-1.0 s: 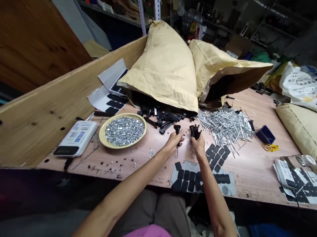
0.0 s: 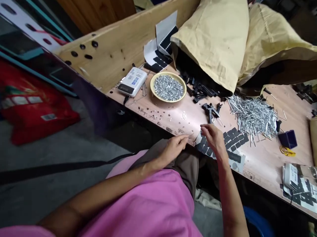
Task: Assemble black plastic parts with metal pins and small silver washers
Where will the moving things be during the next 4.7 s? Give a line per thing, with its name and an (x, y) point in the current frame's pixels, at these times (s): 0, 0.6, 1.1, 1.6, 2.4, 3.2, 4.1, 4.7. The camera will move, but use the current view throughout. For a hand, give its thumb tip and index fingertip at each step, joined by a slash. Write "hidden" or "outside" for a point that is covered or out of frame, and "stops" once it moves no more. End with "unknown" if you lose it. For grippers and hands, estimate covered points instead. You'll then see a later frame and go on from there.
black plastic part with metal pin: (186, 138) (172, 124) (183, 125) (198, 146) (199, 142) (198, 134) (203, 135) (207, 139)
left hand: (188, 138)/(193, 138) (178, 125)/(180, 125) (188, 127)/(190, 126) (202, 147)/(204, 142) (199, 144)/(200, 143) (199, 138)/(201, 138) (197, 139)/(202, 136) (208, 141)/(206, 145)
right hand: (200, 127)/(197, 128) (186, 119)/(185, 119) (193, 120)/(197, 122) (205, 142)/(210, 142) (202, 141)/(200, 140) (202, 135)/(200, 137) (205, 134)/(203, 137) (209, 138)/(206, 140)

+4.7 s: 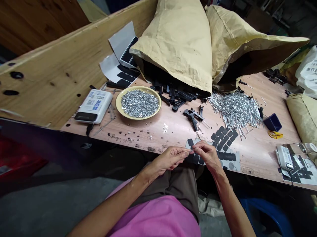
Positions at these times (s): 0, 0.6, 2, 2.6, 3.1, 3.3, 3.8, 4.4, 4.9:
black plastic part with metal pin: (189, 151) (187, 151) (191, 152) (189, 144) (192, 144) (167, 150) (168, 147) stops
black plastic part with metal pin: hidden hidden hidden hidden hidden (193, 121) (178, 132) (147, 149) (150, 151)
left hand: (192, 152)/(194, 154) (192, 151)/(195, 154) (194, 151)/(195, 157) (194, 143)/(195, 147) (195, 144)/(196, 148) (190, 143)/(191, 145) (194, 145)/(200, 137) (159, 137)/(161, 134) (161, 131)/(165, 131)
right hand: (194, 148)/(192, 149) (193, 150)/(190, 148) (193, 146)/(194, 152) (200, 139)/(190, 140) (197, 139)/(195, 144) (200, 135)/(200, 136) (201, 140)/(196, 141) (168, 125)/(164, 127) (170, 124)/(169, 124)

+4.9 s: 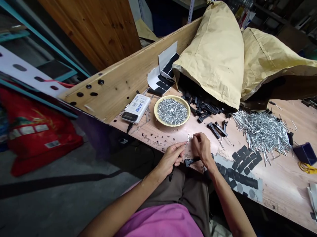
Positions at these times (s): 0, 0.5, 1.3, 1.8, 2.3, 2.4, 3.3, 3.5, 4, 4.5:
black plastic part with metal pin: (175, 161) (182, 165) (195, 162) (200, 159) (204, 158) (206, 158) (211, 161) (210, 163) (212, 158) (203, 160)
left hand: (190, 145)/(189, 143) (198, 149)/(198, 147) (203, 162)/(204, 159) (202, 158)/(206, 158) (201, 159)/(208, 156) (202, 158)/(208, 156) (208, 160)/(212, 159) (209, 159)/(213, 158) (208, 155)/(213, 154) (204, 149)/(203, 150)
right hand: (194, 137)/(194, 137) (199, 144)/(204, 142) (206, 159)/(202, 157) (206, 157)/(203, 156) (208, 153)/(206, 155) (209, 155)/(205, 154) (213, 157)/(209, 157) (217, 154)/(213, 148) (215, 152)/(211, 150) (221, 144)/(220, 145)

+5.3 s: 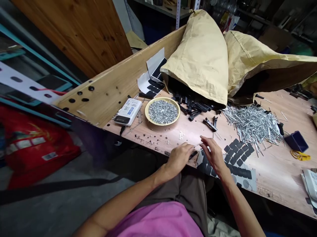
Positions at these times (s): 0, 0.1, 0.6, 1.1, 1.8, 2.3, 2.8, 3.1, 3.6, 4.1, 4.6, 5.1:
black plastic part with metal pin: (191, 148) (182, 148) (170, 149) (183, 147) (197, 153) (202, 150) (202, 148) (202, 146) (202, 152) (205, 152) (208, 158) (210, 159)
left hand: (192, 148)/(195, 151) (186, 147)/(188, 150) (181, 140)/(181, 139) (192, 144)/(194, 141) (202, 157)/(203, 151) (208, 152)/(207, 148) (208, 150)/(207, 148) (206, 147)/(206, 143) (205, 157)/(208, 155) (203, 157)/(209, 153) (210, 161)/(211, 158) (215, 163)/(213, 160)
right hand: (200, 144)/(197, 138) (192, 137)/(189, 135) (187, 135)/(184, 136) (193, 138)/(196, 136) (205, 152)/(201, 149) (210, 146)/(211, 144) (209, 146)/(212, 143) (208, 147)/(205, 142) (209, 152)/(205, 151) (210, 153)/(208, 153) (213, 157)/(211, 158) (216, 157)/(211, 159)

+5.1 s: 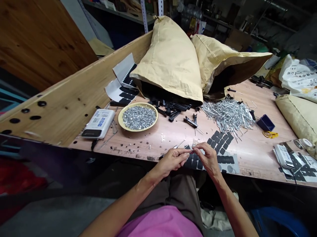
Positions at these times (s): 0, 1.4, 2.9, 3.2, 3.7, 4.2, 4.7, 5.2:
black plastic part with metal pin: (190, 151) (192, 154) (187, 154) (186, 149) (174, 157) stops
black plastic part with metal pin: (190, 122) (190, 122) (190, 122) (190, 122) (190, 122) (193, 120) (155, 164) (147, 165)
left hand: (193, 154)/(194, 152) (194, 158)/(196, 156) (187, 155)/(192, 152) (185, 151)/(189, 149) (176, 142)/(179, 141) (177, 140)/(178, 135) (161, 149)/(166, 145) (157, 145)/(158, 147)
right hand: (194, 148)/(191, 151) (196, 154)/(194, 155) (191, 148)/(193, 155) (190, 145)/(187, 148) (200, 132)/(199, 132) (202, 129)/(200, 131) (170, 135)/(164, 131) (165, 131)/(161, 133)

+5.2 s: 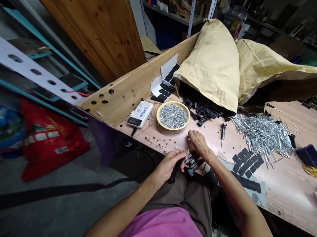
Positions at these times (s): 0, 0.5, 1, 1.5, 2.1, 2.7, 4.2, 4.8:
black plastic part with metal pin: (176, 170) (189, 161) (198, 160) (206, 160) (209, 161) (211, 163) (230, 228) (234, 206)
left hand: (189, 153)/(187, 154) (201, 151)/(201, 151) (207, 157)/(205, 158) (208, 160)/(206, 161) (212, 162)/(210, 164) (210, 162)/(213, 165) (234, 193)/(231, 193) (207, 166)/(206, 164)
right hand: (192, 137)/(188, 137) (200, 144)/(205, 143) (207, 154)/(209, 153) (209, 158)/(207, 157) (212, 160)/(208, 159) (215, 162)/(210, 161) (224, 198)/(217, 198) (230, 202)/(225, 203)

